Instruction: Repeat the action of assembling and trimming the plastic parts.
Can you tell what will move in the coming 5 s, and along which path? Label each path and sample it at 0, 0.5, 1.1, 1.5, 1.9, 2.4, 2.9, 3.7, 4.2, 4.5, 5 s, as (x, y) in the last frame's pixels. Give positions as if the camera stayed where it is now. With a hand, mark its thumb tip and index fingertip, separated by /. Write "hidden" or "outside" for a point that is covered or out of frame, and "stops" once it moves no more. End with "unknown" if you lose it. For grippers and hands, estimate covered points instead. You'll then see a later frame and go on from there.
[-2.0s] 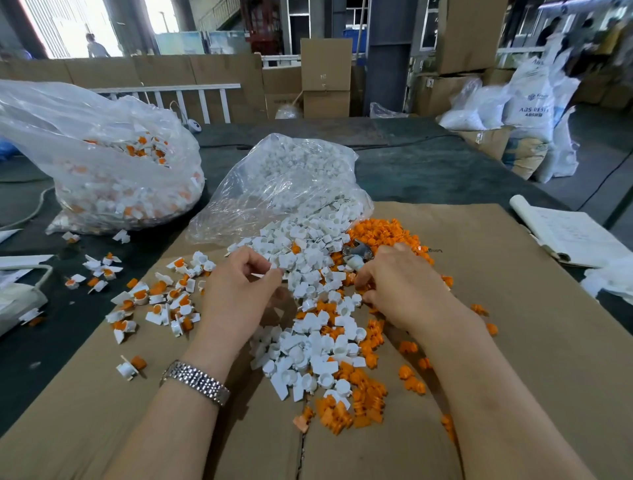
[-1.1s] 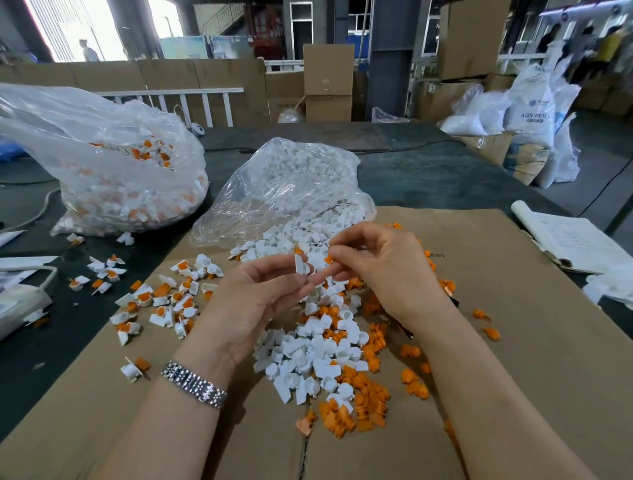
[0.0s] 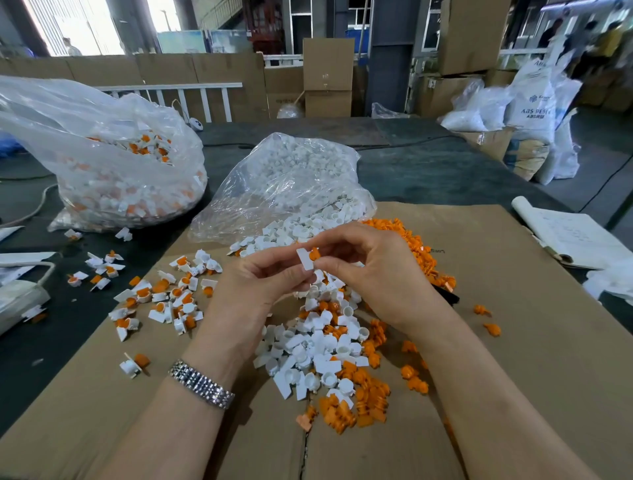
cutting pliers with taped grip: (444, 294) (444, 294) (444, 294) (373, 275) (374, 237) (338, 272) (323, 276) (368, 256) (374, 275) (447, 298) (447, 298)
white plastic part: (305, 259) (304, 254) (301, 257) (295, 253) (291, 247) (286, 243) (281, 247) hidden hidden hidden hidden
orange plastic part: (315, 254) (314, 257) (310, 259) (303, 255) (298, 247) (293, 242) (287, 245) hidden hidden hidden hidden
white plastic part: hidden hidden hidden hidden hidden hidden hidden hidden (293, 282) (267, 274) (293, 261)
left hand: (311, 266)/(308, 244) (305, 258)/(306, 255) (308, 263)/(305, 259) (302, 259)/(298, 253) (297, 252)/(294, 248) (290, 245)/(286, 243) (284, 251)/(280, 251) (288, 279)/(297, 268) (299, 283)/(304, 281) (279, 274)/(282, 271) (288, 269)/(294, 260)
right hand: (318, 260)/(310, 242) (317, 261)/(312, 243) (314, 266)/(310, 244) (363, 287)/(397, 275) (367, 244)/(372, 251) (325, 276)/(331, 308) (301, 278)/(328, 305) (353, 259)/(382, 255) (354, 283)/(386, 262) (352, 295)/(364, 290) (365, 276)/(367, 282)

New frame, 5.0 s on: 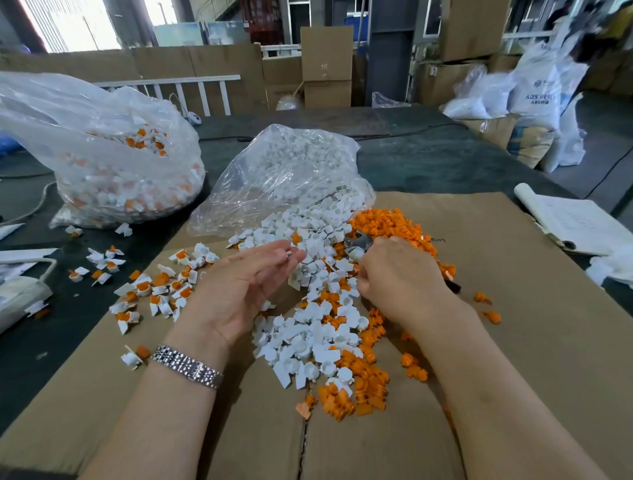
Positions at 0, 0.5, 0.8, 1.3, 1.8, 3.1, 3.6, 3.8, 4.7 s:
cutting pliers with taped grip: (357, 251) (357, 251) (357, 251) (357, 251) (357, 251) (357, 251) (357, 251) (372, 265) (339, 262)
white plastic part: (291, 251) (303, 265) (302, 265) (308, 263) (307, 256) (301, 246) (294, 246) (292, 246) (281, 238)
orange plastic part: hidden (320, 243) (309, 258) (316, 253) (314, 251) (309, 249) (303, 248) (301, 249) (288, 237)
left hand: (286, 260)/(292, 251) (317, 270)/(311, 214) (316, 273)/(308, 210) (304, 261)/(297, 206) (311, 264)/(308, 243) (305, 256)/(303, 251) (301, 254)/(298, 250) (299, 253)/(294, 248) (286, 238)/(284, 237)
right hand: (364, 266)/(366, 272) (327, 239)/(324, 243) (315, 252)/(313, 257) (320, 251)/(321, 253) (314, 251)/(319, 255) (311, 256)/(308, 240) (328, 245)/(323, 229) (357, 273)/(393, 257) (327, 270)/(332, 298)

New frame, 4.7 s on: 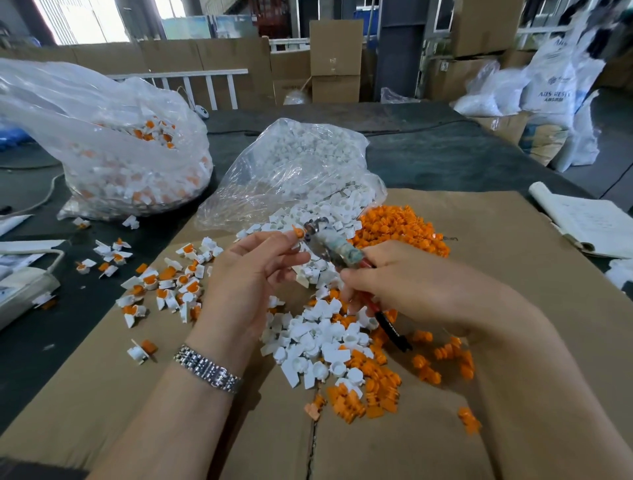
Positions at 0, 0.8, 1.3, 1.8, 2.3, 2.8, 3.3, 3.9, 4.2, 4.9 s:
cutting pliers with taped grip: (352, 259) (342, 261) (337, 259) (376, 268) (443, 283) stops
white plastic part: (291, 234) (292, 235) (288, 234) (302, 241) (306, 252) (306, 254) (306, 251) hidden hidden hidden
white plastic part: hidden hidden hidden hidden hidden hidden hidden hidden (320, 289) (321, 269)
orange plastic part: hidden hidden hidden hidden hidden hidden hidden (382, 306) (369, 285) (342, 248)
left hand: (296, 233)/(294, 233) (295, 239)/(293, 240) (287, 234)/(287, 238) (305, 243)/(307, 242) (305, 249)/(311, 256) (305, 251)/(309, 255) (305, 250)/(310, 250) (278, 262)/(293, 250) (325, 286)/(323, 281) (322, 272)/(318, 263)
right hand: (338, 268)/(343, 296) (316, 266)/(336, 291) (317, 265)/(336, 298) (359, 277)/(386, 256) (317, 266)/(311, 257) (309, 256)/(307, 250) (356, 243)/(346, 242) (378, 309)/(374, 300) (364, 292)/(363, 281) (347, 247)/(340, 240)

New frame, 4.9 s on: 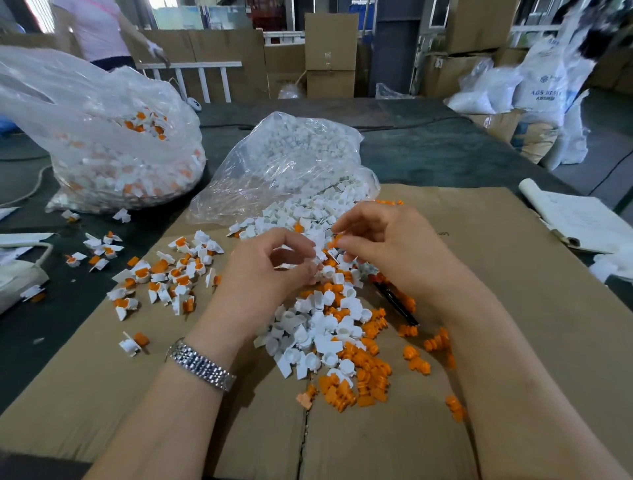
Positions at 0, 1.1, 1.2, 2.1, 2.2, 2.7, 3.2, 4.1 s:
cutting pliers with taped grip: (388, 292) (388, 292) (388, 292) (388, 292) (388, 292) (388, 292) (388, 292) (368, 265)
white plastic part: (315, 261) (314, 252) (314, 259) (310, 240) (309, 240) (308, 242) (303, 238) (300, 241)
orange plastic part: (335, 240) (322, 250) (320, 253) (321, 235) (320, 236) (317, 240) (314, 240) (311, 243)
left hand: (316, 264)/(312, 255) (315, 269)/(319, 256) (317, 267)/(315, 252) (310, 245)/(314, 233) (311, 245)/(315, 232) (305, 243)/(310, 229) (308, 249)/(308, 233) (310, 248)/(306, 238)
right hand: (340, 240)/(334, 233) (325, 247)/(319, 245) (322, 248)/(318, 245) (322, 245)/(320, 225) (320, 244)/(320, 226) (318, 247)/(314, 228) (315, 248)/(310, 230) (356, 283)/(390, 252)

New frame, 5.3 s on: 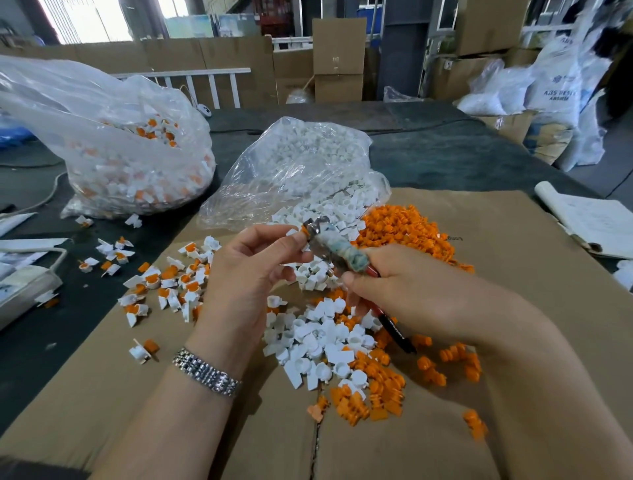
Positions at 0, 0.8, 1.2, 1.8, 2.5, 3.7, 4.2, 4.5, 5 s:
cutting pliers with taped grip: (358, 262) (372, 250) (383, 262) (467, 290) stops
white plastic part: (294, 234) (273, 232) hidden hidden hidden hidden hidden hidden hidden
white plastic part: hidden hidden hidden hidden (304, 285) (326, 271) (327, 246) (321, 250) (321, 250)
orange plastic part: hidden hidden hidden hidden (349, 263) (332, 267) (332, 240) (324, 238) (327, 242)
left hand: (302, 237)/(297, 232) (264, 232)/(270, 227) (294, 272)/(302, 256) (304, 285)/(312, 266) (308, 282)/(308, 276) (329, 267)/(327, 268) (324, 258)/(323, 245) (317, 262)/(320, 236) (318, 253)/(321, 237)
right hand: (338, 272)/(353, 298) (342, 255)/(365, 271) (363, 267)/(397, 252) (351, 282)/(340, 271) (350, 257)/(345, 257) (332, 262)/(334, 264) (333, 239)/(336, 240) (332, 234)/(329, 236) (328, 240)/(330, 240)

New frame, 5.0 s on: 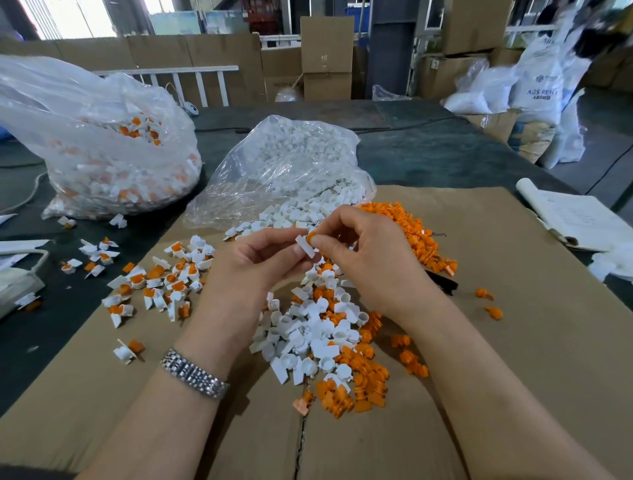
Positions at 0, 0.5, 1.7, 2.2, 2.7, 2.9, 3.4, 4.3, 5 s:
cutting pliers with taped grip: (441, 282) (441, 282) (441, 282) (366, 256) (339, 257) (336, 259) (326, 260) (372, 259) (446, 283)
white plastic part: (306, 246) (296, 239) (294, 243) (283, 238) (281, 232) (282, 232) (279, 237) hidden hidden
orange plastic part: (311, 239) (308, 235) (304, 246) (292, 236) (289, 230) (290, 230) (285, 234) hidden hidden
left hand: (302, 250)/(305, 234) (296, 250)/(311, 234) (301, 250)/(296, 245) (291, 240)/(285, 234) (288, 236)/(281, 233) (287, 236)/(282, 234) (280, 239)/(280, 238) (289, 279)/(290, 266) (302, 284)/(307, 280)
right hand: (312, 237)/(314, 237) (312, 243)/(306, 222) (312, 253)/(315, 228) (353, 265)/(378, 263) (317, 263)/(335, 286) (312, 262)/(332, 284) (301, 263)/(331, 284) (350, 264)/(383, 248) (320, 278)/(314, 276)

